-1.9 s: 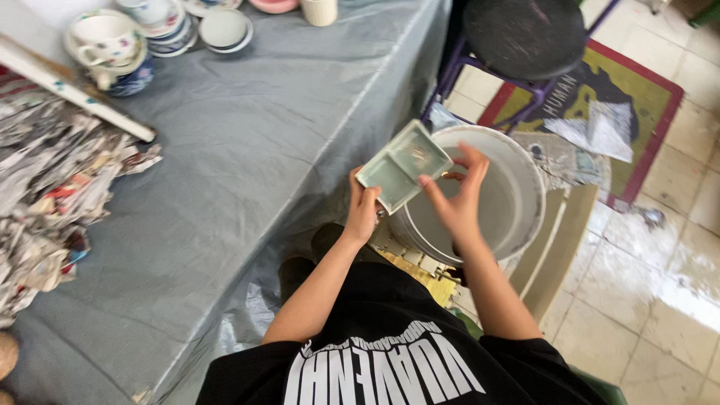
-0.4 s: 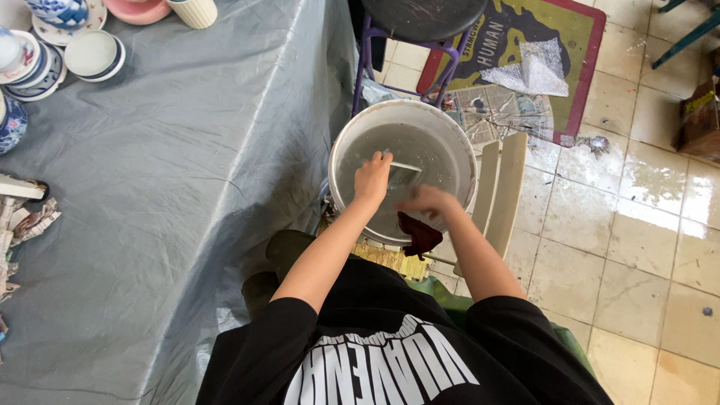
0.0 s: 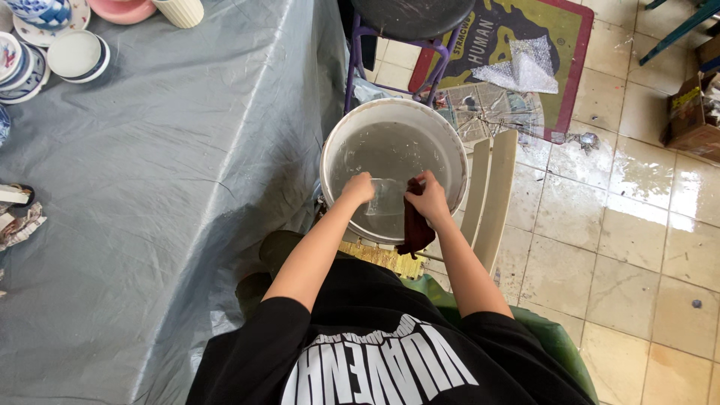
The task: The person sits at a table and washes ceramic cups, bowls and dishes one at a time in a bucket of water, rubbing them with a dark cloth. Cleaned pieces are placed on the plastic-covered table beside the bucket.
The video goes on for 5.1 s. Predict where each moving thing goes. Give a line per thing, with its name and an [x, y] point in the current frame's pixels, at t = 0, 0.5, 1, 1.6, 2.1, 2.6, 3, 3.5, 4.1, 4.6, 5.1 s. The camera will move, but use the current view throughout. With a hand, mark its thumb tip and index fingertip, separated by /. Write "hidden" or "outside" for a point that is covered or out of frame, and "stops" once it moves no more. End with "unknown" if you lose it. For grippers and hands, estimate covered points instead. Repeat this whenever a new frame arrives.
pale green divided rectangular dish: [385, 197] [400, 180] [402, 173] [386, 196] [399, 183] [405, 168] [403, 169] [408, 170] [416, 163] [408, 166] [430, 150]
left hand: [376, 185]/[371, 179] [381, 175]/[386, 171] [377, 169]/[382, 163] [368, 190]/[368, 181] [387, 184]/[389, 178] [383, 173]/[389, 162] [381, 173]/[384, 160] [386, 173]/[389, 158] [386, 172]/[404, 153] [375, 175]/[367, 133] [364, 143]/[384, 135]
right hand: [405, 193]/[414, 180] [399, 179]/[402, 170] [393, 190]/[384, 178] [407, 198]/[406, 190] [402, 182]/[401, 174] [394, 187]/[388, 179] [422, 178]/[421, 170] [398, 190]/[395, 181] [426, 170]/[438, 145] [431, 171]/[433, 157] [446, 152]/[456, 152]

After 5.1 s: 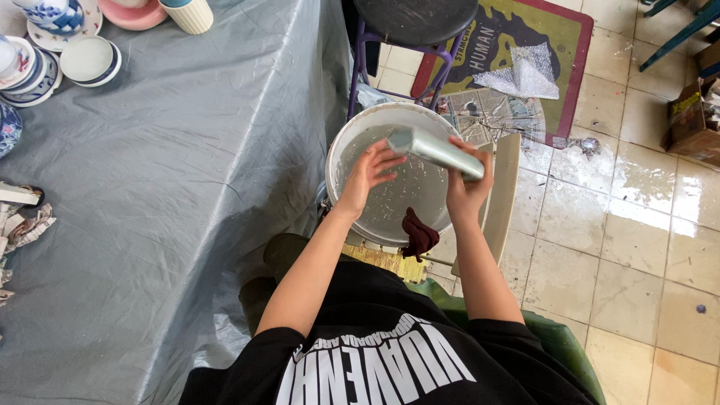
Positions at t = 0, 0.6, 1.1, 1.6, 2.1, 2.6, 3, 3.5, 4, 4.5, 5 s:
pale green divided rectangular dish: [435, 153] [431, 156] [443, 153] [410, 175] [169, 281] outside outside outside stops
small white saucer with blue outside: [87, 58] [87, 58] [87, 58] [87, 58] [87, 58] [87, 58] [87, 58] [87, 58] [87, 58] [109, 86] [149, 181]
small white saucer: [96, 66] [96, 66] [96, 66] [96, 66] [96, 66] [96, 66] [96, 66] [96, 66] [96, 66] [120, 96] [167, 183]
left hand: [369, 147]/[389, 139] [396, 182]/[397, 158] [402, 168]/[402, 145] [388, 168]/[378, 141] [187, 267]/[170, 266] outside outside [106, 382]/[73, 382] [169, 200]/[158, 187] [158, 185]/[138, 170] [147, 188]/[130, 179]
right hand: [450, 156]/[460, 155] [446, 170]/[451, 158] [452, 161]/[450, 158] [436, 162]/[435, 163] [245, 228]/[227, 198] [81, 350]/[66, 328] [54, 373]/[58, 353] [101, 274]/[84, 272] [126, 55]/[144, 51] [150, 87]/[149, 81] [185, 162]/[187, 162]

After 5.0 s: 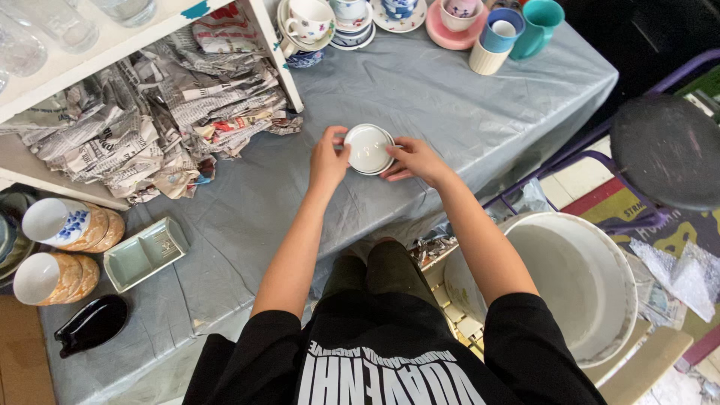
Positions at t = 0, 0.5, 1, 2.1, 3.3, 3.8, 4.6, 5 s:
dark maroon cloth: [543, 352] [543, 352] [543, 352] [531, 341] [528, 346] [526, 343] [526, 340] [507, 340]
small white saucer with blue outside: [368, 147] [471, 190] [536, 289] [504, 287] [519, 293] [519, 291] [528, 289] [528, 288]
left hand: [349, 147]/[343, 132] [439, 181]/[442, 165] [515, 284]/[517, 265] [492, 277]/[496, 264] [522, 268]/[521, 276] [516, 269]/[518, 277] [516, 273]/[518, 265] [485, 285]/[494, 275]
right hand: [389, 148]/[384, 147] [470, 188]/[464, 181] [545, 286]/[548, 276] [512, 304]/[519, 297] [519, 304]/[524, 281] [515, 304]/[515, 284] [534, 312]/[536, 299] [505, 310]/[515, 302]

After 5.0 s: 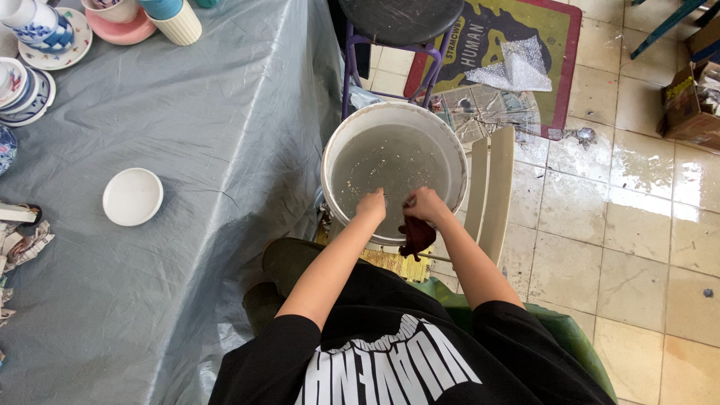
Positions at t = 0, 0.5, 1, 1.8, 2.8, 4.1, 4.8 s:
small white saucer with blue outside: [394, 184] [394, 182] [400, 181] [420, 162] [271, 149] [75, 299] [33, 372]
small white saucer: [133, 197] [133, 197] [133, 197] [133, 197] [133, 197] [95, 293] [53, 364]
left hand: [378, 204]/[379, 189] [384, 173]/[389, 167] [386, 170]/[393, 170] [403, 170]/[410, 149] [210, 198]/[200, 186] [90, 299]/[87, 292] [67, 356]/[61, 362]
right hand: [401, 211]/[405, 198] [404, 206]/[396, 196] [408, 198]/[399, 187] [430, 165]/[427, 154] [295, 131]/[293, 118] [105, 249]/[100, 247] [42, 328]/[48, 319]

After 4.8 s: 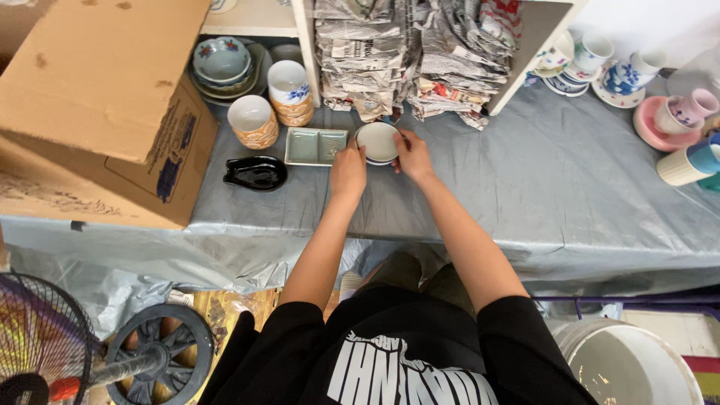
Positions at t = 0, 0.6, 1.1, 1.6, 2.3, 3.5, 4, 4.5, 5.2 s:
small white cup: outside outside outside [695, 160] [608, 168] [673, 369] [584, 395] [579, 386] [572, 382]
stack of blue and cream ribbed cups: [690, 163] [690, 163] [690, 163] [679, 165] [580, 177] [596, 169] stops
left hand: [364, 147]/[355, 143] [429, 162]/[422, 148] [538, 199]/[539, 188] [572, 190]/[577, 180] [562, 170]/[568, 166] [642, 360]/[661, 342] [577, 386]/[562, 384] [558, 377]/[549, 359] [555, 379]/[555, 362]
right hand: [392, 131]/[391, 129] [477, 144]/[479, 136] [652, 162]/outside [634, 162]/[682, 170] [551, 195]/[577, 170] [637, 363]/[651, 361] [548, 375]/[578, 378] [540, 371]/[565, 366] [532, 368]/[554, 354]

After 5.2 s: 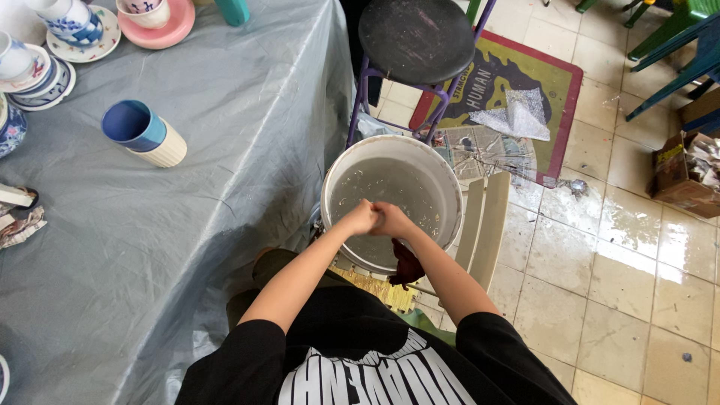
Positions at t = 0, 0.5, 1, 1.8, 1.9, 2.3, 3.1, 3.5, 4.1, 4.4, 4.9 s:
small white cup: [377, 216] [379, 208] [374, 219] [399, 204] [408, 200] [422, 188] [388, 203] [384, 199] [131, 259] outside outside
left hand: [385, 212]/[376, 202] [372, 219]/[369, 201] [378, 203]/[363, 197] [375, 193]/[375, 190] [379, 196]/[380, 193] [396, 196]/[398, 201] [382, 213]/[391, 191] [377, 202]/[385, 181] [163, 255]/[112, 248] [36, 336]/outside outside
right hand: [365, 234]/[364, 206] [382, 217]/[375, 197] [371, 234]/[363, 207] [394, 221]/[392, 193] [405, 217]/[403, 189] [415, 205]/[423, 177] [420, 215]/[416, 196] [417, 206]/[422, 187] [319, 193]/[317, 174] [287, 194]/[280, 182] [305, 184]/[298, 177]

